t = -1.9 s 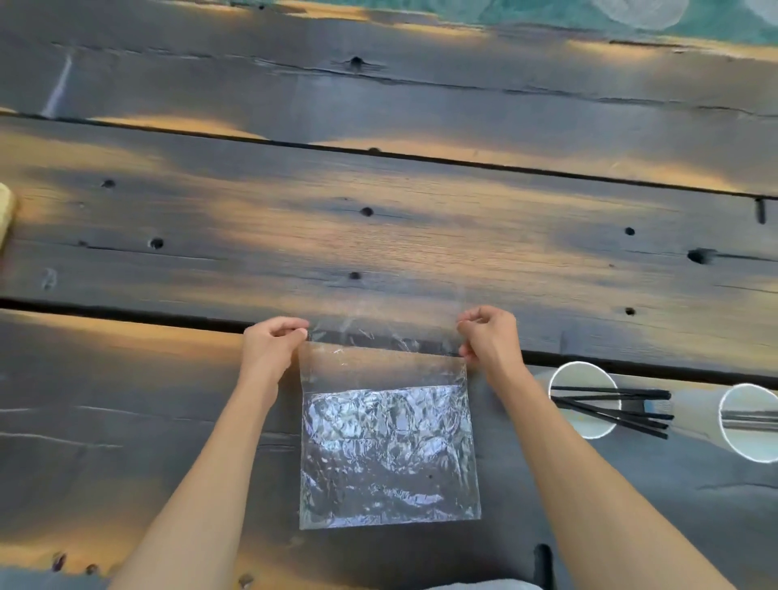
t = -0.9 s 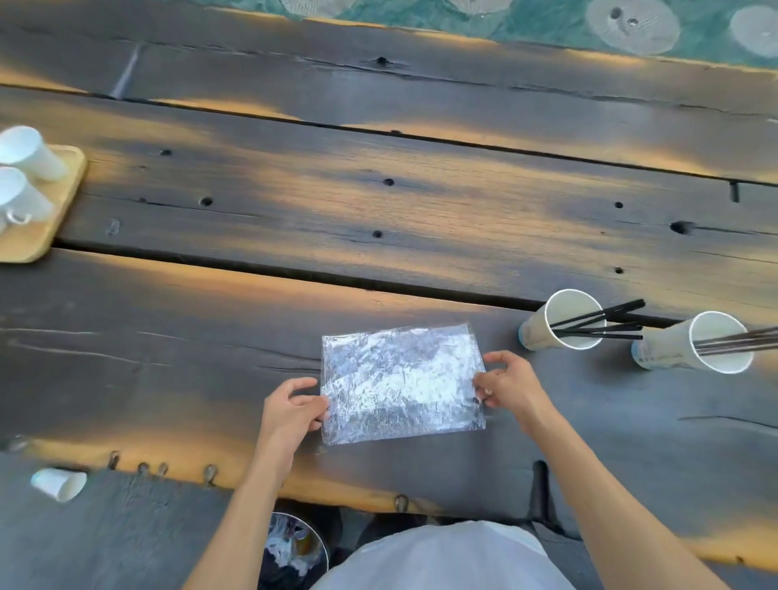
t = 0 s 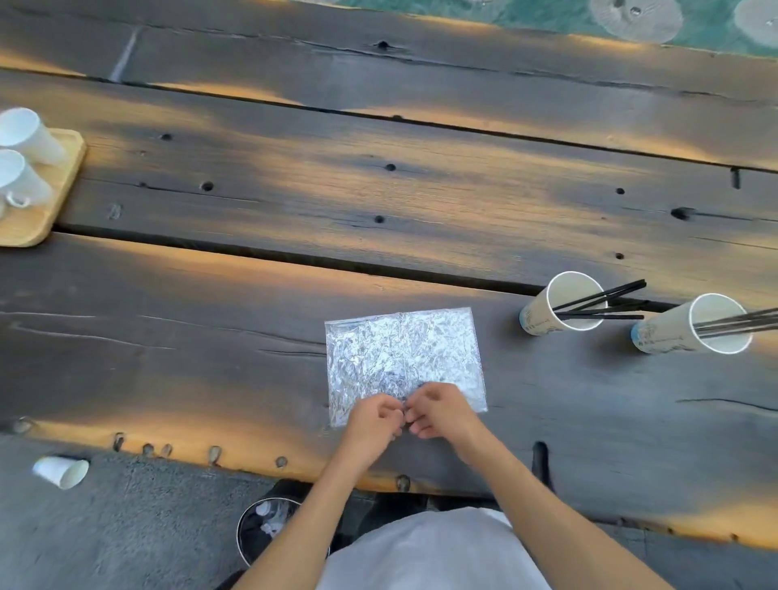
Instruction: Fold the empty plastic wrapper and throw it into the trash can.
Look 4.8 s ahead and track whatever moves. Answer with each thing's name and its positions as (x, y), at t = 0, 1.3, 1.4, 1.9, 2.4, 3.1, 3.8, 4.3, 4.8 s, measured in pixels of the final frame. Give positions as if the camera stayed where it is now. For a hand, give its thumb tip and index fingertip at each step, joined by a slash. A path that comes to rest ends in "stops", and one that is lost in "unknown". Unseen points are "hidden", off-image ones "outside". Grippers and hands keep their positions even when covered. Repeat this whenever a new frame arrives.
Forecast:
clear plastic wrapper: (405, 365) (401, 364) (397, 366) (391, 364) (404, 358) (404, 377) (402, 382) (415, 374) (429, 344)
left hand: (394, 415)/(404, 409) (377, 322)/(383, 319) (360, 321)/(365, 322) (364, 315)/(370, 315) (321, 322)/(327, 317) (415, 317)/(415, 312) (392, 323)/(382, 323) (381, 330)/(371, 330) (402, 371)/(407, 351)
right hand: (417, 401)/(410, 408) (412, 316)/(406, 314) (426, 314)/(418, 313) (402, 300)/(397, 303) (467, 283)/(459, 282) (474, 333)/(480, 323) (465, 342)/(471, 336) (464, 321)/(461, 318) (451, 270)/(442, 270)

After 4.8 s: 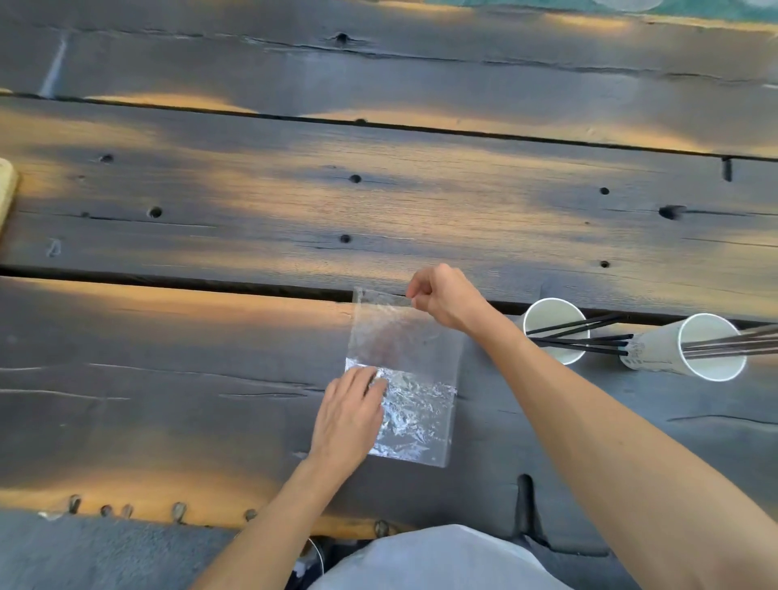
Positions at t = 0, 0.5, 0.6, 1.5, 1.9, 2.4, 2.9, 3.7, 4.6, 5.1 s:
clear plastic wrapper: (402, 380) (407, 403) (402, 409) (400, 414) (404, 417) (432, 417) (439, 418) (408, 437) (240, 572) outside
left hand: (375, 408)/(380, 386) (372, 385)/(371, 362) (347, 377)/(359, 366) (355, 403)/(339, 371) (366, 415)/(345, 379) (366, 417)/(361, 401) (382, 420)/(362, 394) (342, 436)/(331, 429) outside outside
right hand: (422, 299)/(412, 298) (407, 351)/(387, 347) (409, 365)/(387, 364) (421, 402)/(411, 393) (422, 396)/(417, 377) (397, 395)/(393, 380) (452, 387)/(438, 375) (427, 393)/(434, 375) (268, 530)/(282, 533) (261, 567)/(267, 570)

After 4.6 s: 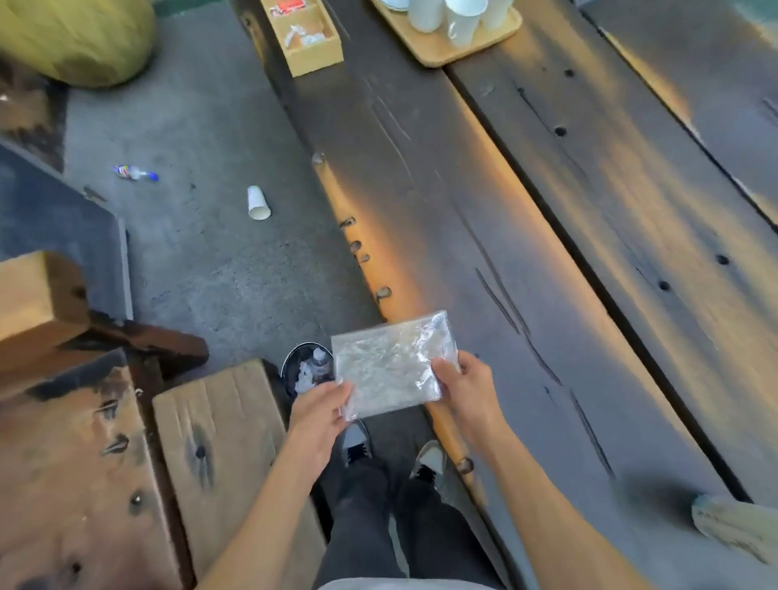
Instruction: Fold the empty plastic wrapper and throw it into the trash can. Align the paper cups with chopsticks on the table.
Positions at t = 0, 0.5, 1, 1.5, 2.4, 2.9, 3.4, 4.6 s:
clear plastic wrapper: (395, 365) (315, 391) (318, 388) (306, 384) hidden hidden hidden hidden
left hand: (353, 389)/(353, 395) (296, 430)/(294, 432) (318, 421)/(317, 421) (323, 420)/(329, 421) (285, 260)/(228, 210) (725, 235)/(711, 31) outside outside
right hand: (435, 368)/(438, 381) (345, 377)/(345, 384) (336, 368)/(336, 373) (325, 366)/(324, 363) (330, 246)/(364, 188) outside unknown

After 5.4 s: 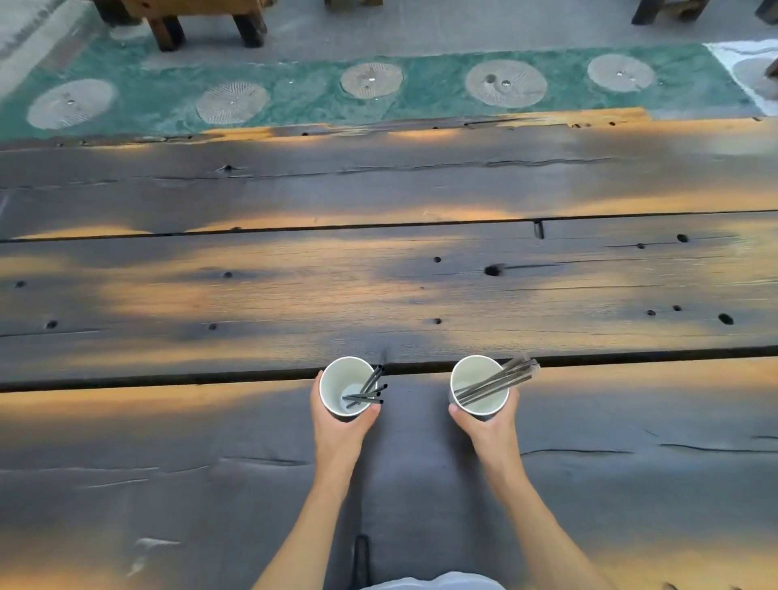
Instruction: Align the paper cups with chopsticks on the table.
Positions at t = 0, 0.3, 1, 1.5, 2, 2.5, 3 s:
paper cup with black sticks: (348, 389) (347, 388) (348, 278) (354, 191) (359, 178) stops
paper cup with wrapped brown sticks: (479, 388) (480, 385) (465, 266) (451, 172) (438, 165) (433, 182) (433, 180)
left hand: (378, 408)/(337, 372) (377, 400)/(337, 375) (377, 288)/(340, 263) (376, 194)/(345, 172) (378, 176)/(350, 158) (378, 186)/(351, 163) (379, 189)/(353, 165)
right hand: (450, 408)/(484, 380) (451, 403)/(487, 379) (441, 275)/(476, 252) (432, 177)/(459, 160) (420, 168)/(446, 152) (415, 186)/(442, 171) (415, 186)/(441, 166)

